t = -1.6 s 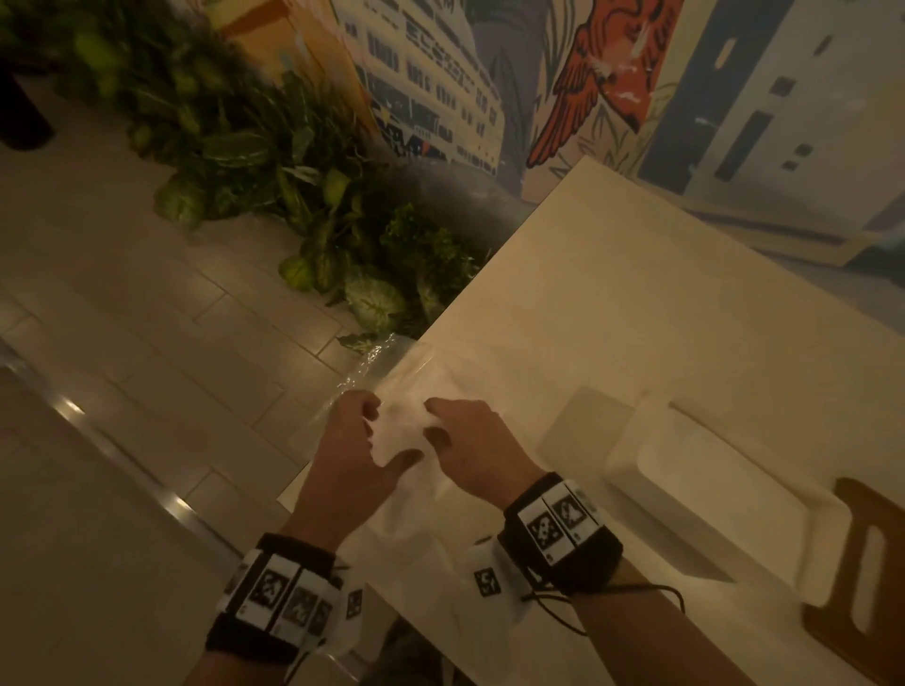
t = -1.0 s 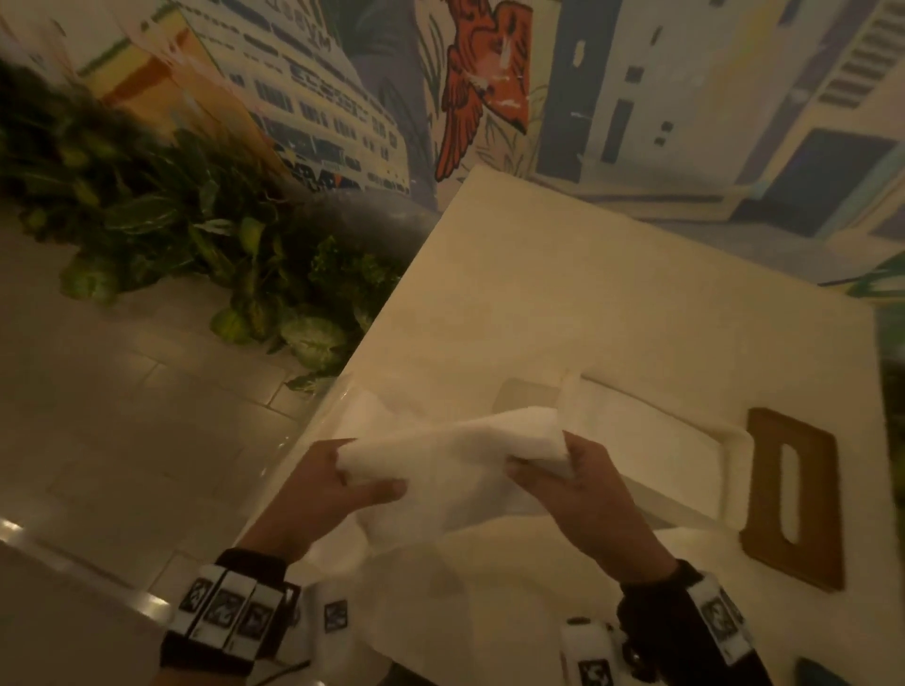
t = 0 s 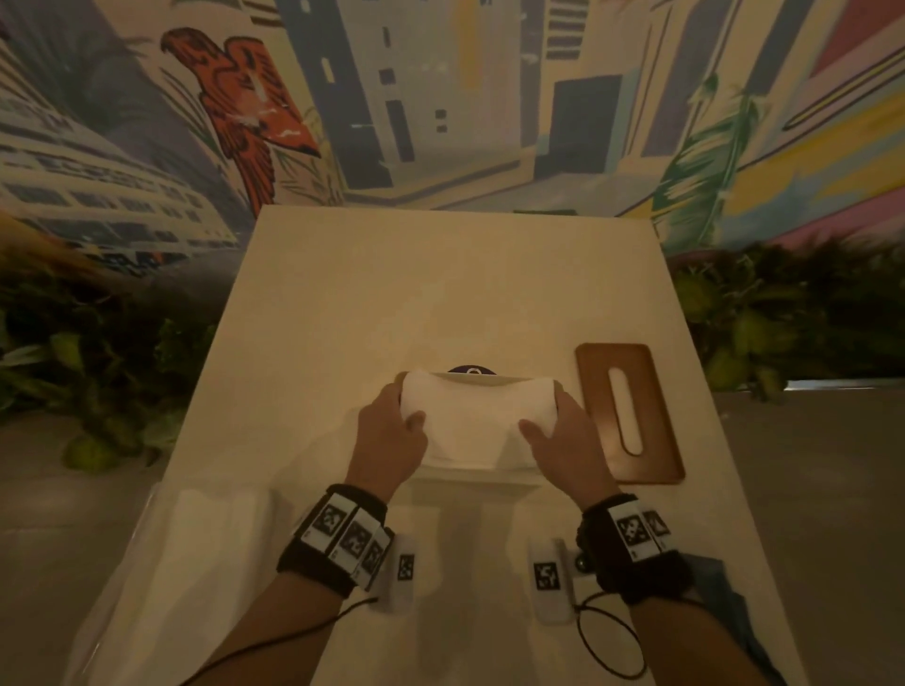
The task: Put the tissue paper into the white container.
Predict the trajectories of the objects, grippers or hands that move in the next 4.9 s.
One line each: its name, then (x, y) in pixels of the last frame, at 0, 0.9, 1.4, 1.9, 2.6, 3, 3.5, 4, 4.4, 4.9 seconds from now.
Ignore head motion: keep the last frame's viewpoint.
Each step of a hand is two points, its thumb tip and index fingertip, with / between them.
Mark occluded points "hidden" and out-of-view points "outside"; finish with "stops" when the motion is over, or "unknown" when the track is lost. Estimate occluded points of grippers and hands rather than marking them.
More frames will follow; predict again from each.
white tissue stack: (198, 580) (198, 580) (198, 580) (198, 580) (198, 580) (198, 580) (172, 589) (158, 605) (292, 541) (467, 434)
left hand: (420, 410)/(405, 382) (442, 437)/(462, 403) (444, 450)/(458, 408) (242, 594)/(247, 571) (196, 652)/(204, 598) (196, 651)/(204, 592) (206, 627)/(178, 606) (178, 651)/(167, 606) (240, 561)/(250, 539) (405, 413)/(403, 401)
right hand: (523, 420)/(543, 384) (511, 443)/(489, 414) (515, 455)/(494, 415) (325, 495)/(313, 476) (217, 523)/(213, 481) (215, 526)/(209, 487) (179, 555)/(168, 536) (160, 588)/(155, 550) (339, 508)/(342, 473) (511, 431)/(517, 406)

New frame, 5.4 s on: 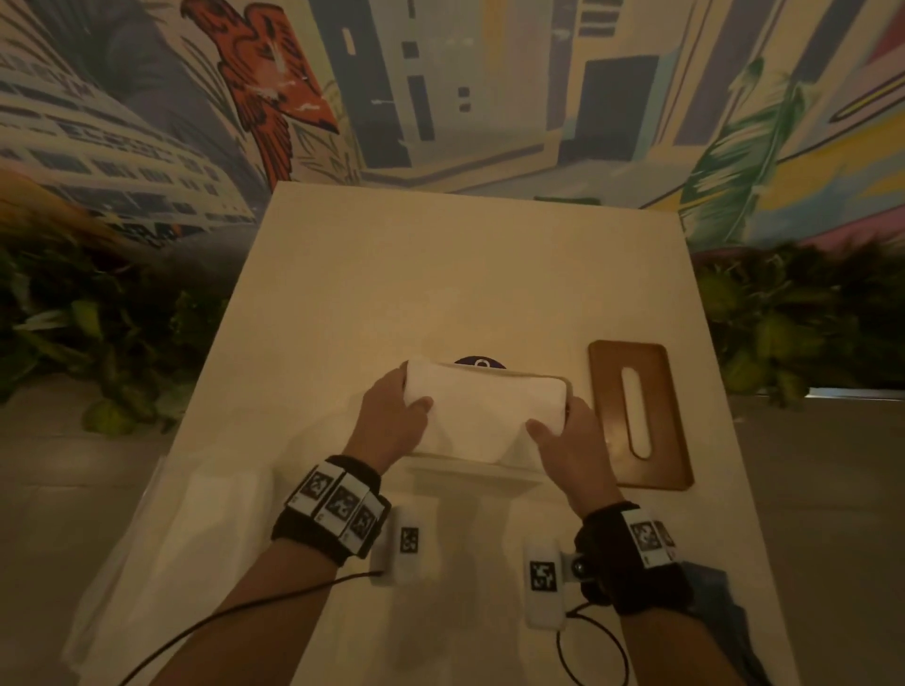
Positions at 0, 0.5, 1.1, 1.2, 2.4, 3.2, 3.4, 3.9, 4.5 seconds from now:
white tissue stack: (198, 554) (198, 554) (198, 554) (198, 554) (198, 554) (198, 554) (198, 554) (175, 567) (136, 570)
left hand: (428, 395)/(414, 370) (443, 421)/(453, 371) (450, 435)/(470, 390) (450, 434)/(472, 392) (186, 608)/(196, 575) (179, 617)/(193, 574) (183, 617)/(191, 575) (198, 601)/(179, 582) (174, 579)/(131, 501)
right hand: (531, 421)/(547, 398) (532, 440)/(526, 395) (512, 448)/(492, 410) (511, 451)/(491, 410) (199, 509)/(195, 488) (218, 500)/(213, 463) (211, 500)/(198, 467) (167, 530)/(160, 522) (157, 570)/(135, 559)

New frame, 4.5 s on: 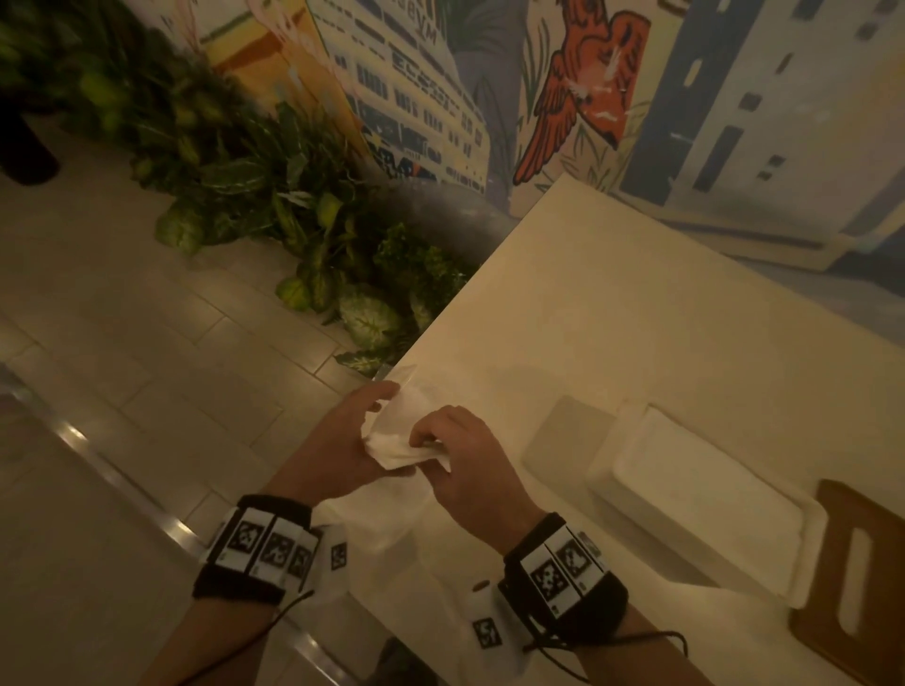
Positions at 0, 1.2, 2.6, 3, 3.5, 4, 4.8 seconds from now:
white tissue stack: (396, 450) (503, 469) (704, 487) (701, 490) (708, 491) (695, 489) (685, 493)
left hand: (417, 475)/(401, 391) (431, 491)/(432, 459) (676, 445)/(672, 419) (685, 435)/(663, 410) (671, 430)/(671, 389) (650, 449)/(664, 417) (672, 494)/(710, 453)
right hand: (418, 462)/(413, 445) (560, 470)/(575, 443) (771, 519)/(794, 501) (796, 523)/(821, 517) (805, 548)/(853, 522) (781, 559)/(797, 531) (737, 546)/(729, 490)

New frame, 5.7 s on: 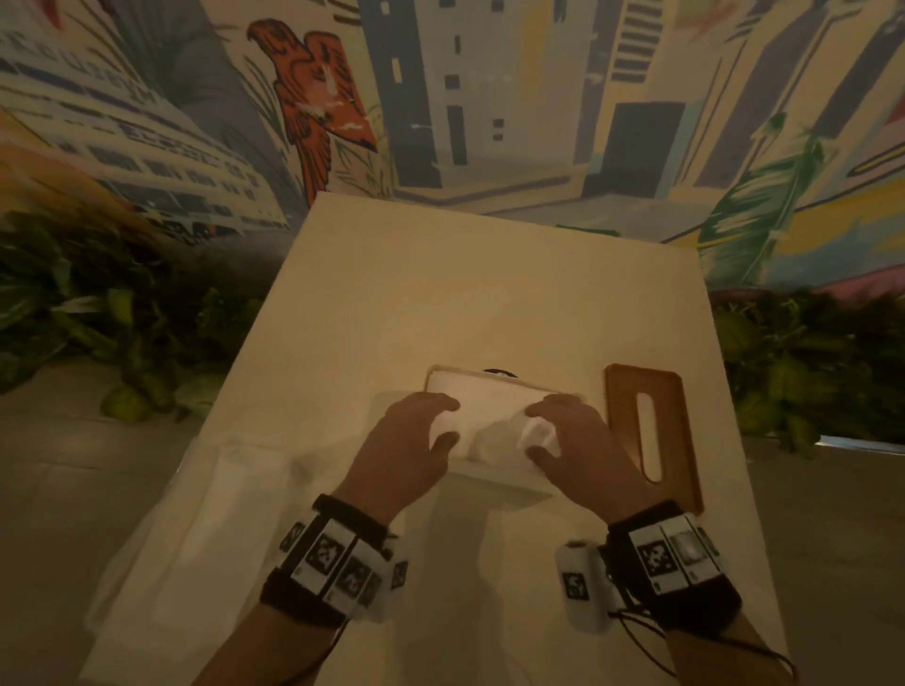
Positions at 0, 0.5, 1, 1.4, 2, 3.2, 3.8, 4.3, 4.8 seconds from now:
white tissue stack: (219, 530) (219, 530) (219, 530) (219, 530) (223, 519) (317, 486) (498, 421) stops
left hand: (456, 428)/(458, 398) (214, 574)/(218, 557) (207, 591)/(225, 560) (215, 599)/(227, 556) (227, 596)/(228, 553) (268, 502)/(268, 490) (446, 397)/(444, 400) (458, 396)/(434, 374) (461, 432)/(479, 403)
right hand: (526, 449)/(522, 411) (291, 497)/(281, 477) (237, 503)/(238, 472) (240, 511)/(235, 440) (229, 527)/(236, 446) (345, 473)/(366, 442) (554, 420)/(571, 405) (558, 419)/(593, 395) (537, 454)/(527, 425)

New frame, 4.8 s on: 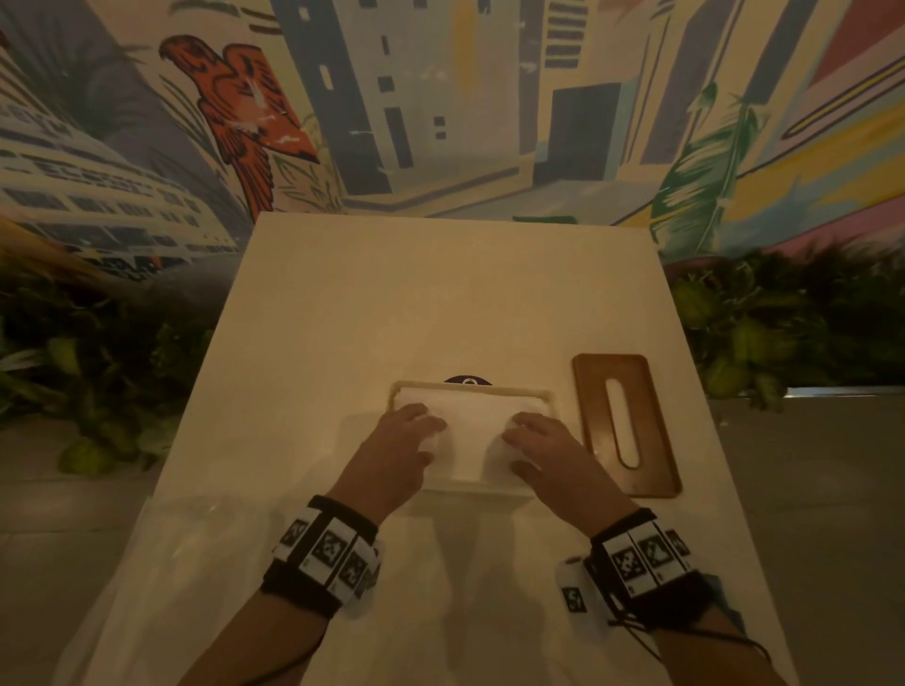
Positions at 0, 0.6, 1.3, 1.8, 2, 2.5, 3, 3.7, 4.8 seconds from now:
left hand: (431, 449)/(446, 417) (426, 410)/(434, 396) (429, 422)/(436, 385) (431, 409)/(428, 398) (429, 409)/(423, 403) (415, 414)/(421, 410) (413, 431)/(423, 400) (417, 436)/(429, 414) (466, 464)/(466, 423)
right hand: (512, 460)/(498, 432) (517, 442)/(508, 420) (512, 447)/(515, 402) (513, 448)/(517, 407) (512, 450)/(517, 394) (506, 414)/(493, 394) (514, 437)/(509, 432) (514, 454)/(489, 423) (528, 458)/(515, 425)

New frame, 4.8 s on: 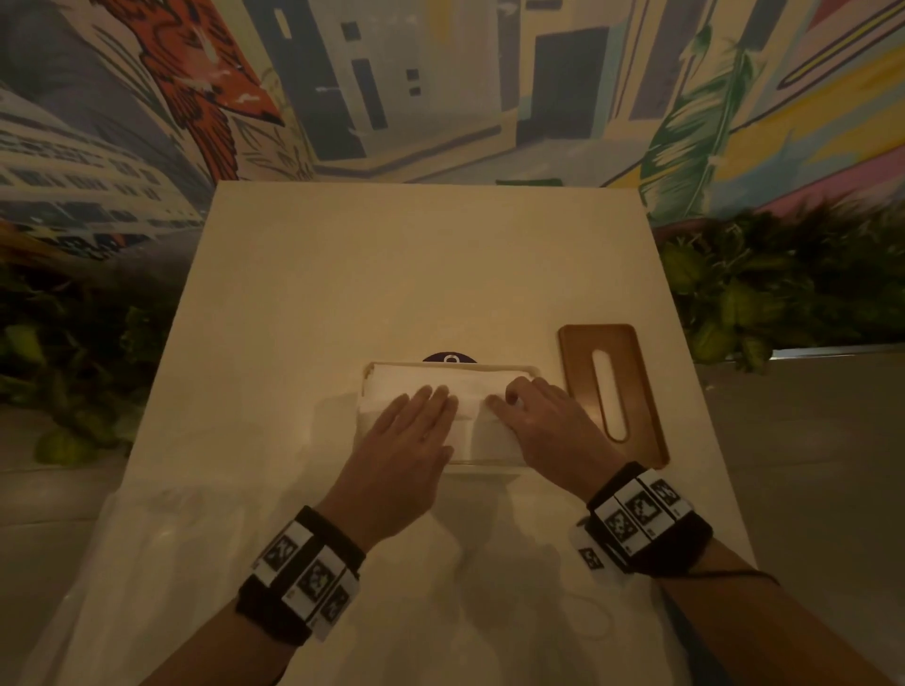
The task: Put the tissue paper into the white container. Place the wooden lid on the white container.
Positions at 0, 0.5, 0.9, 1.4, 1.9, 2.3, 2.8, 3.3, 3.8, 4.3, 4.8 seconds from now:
wooden lid with slot: (611, 395) (611, 395) (611, 395) (610, 396) (617, 408) (596, 383) (473, 412) (456, 409) (449, 409) (451, 411) (455, 414)
left hand: (446, 448)/(446, 405) (451, 454)/(446, 408) (431, 439)/(429, 384) (368, 515)/(369, 491) (359, 598)/(366, 586) (399, 543)/(394, 497) (422, 498)/(419, 324) (417, 478)/(421, 332) (415, 473)/(420, 335) (415, 476)/(416, 340) (422, 477)/(422, 350)
right hand: (512, 438)/(498, 405) (471, 454)/(476, 418) (541, 411)/(548, 381) (625, 418)/(659, 425) (629, 428)/(659, 415) (605, 429)/(619, 404) (470, 490)/(469, 447) (492, 483)/(495, 344) (492, 474)/(489, 345) (492, 474)/(494, 351) (498, 477)/(501, 354)

